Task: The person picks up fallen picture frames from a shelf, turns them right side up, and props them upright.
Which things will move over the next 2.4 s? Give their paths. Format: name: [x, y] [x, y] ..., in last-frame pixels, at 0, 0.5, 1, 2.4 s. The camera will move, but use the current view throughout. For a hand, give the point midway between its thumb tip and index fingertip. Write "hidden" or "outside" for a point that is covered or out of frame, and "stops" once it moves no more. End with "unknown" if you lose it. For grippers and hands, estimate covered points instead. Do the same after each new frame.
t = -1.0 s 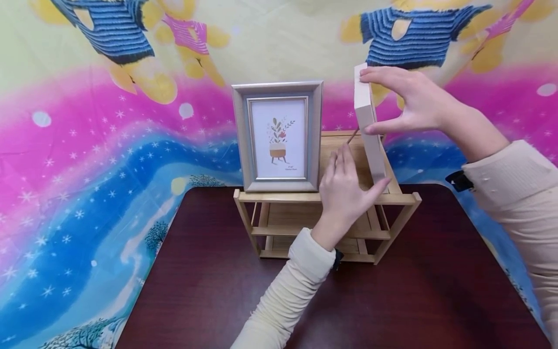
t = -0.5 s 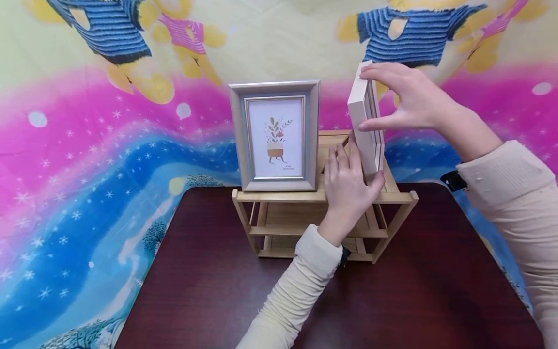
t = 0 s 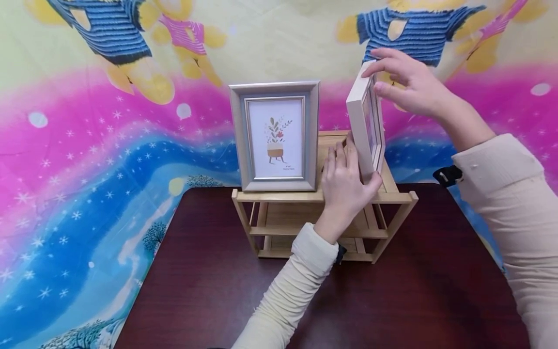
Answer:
left hand: [368, 152] [364, 151] [357, 149] [348, 165]
right hand: [373, 80] [376, 75] [381, 74] [414, 74]

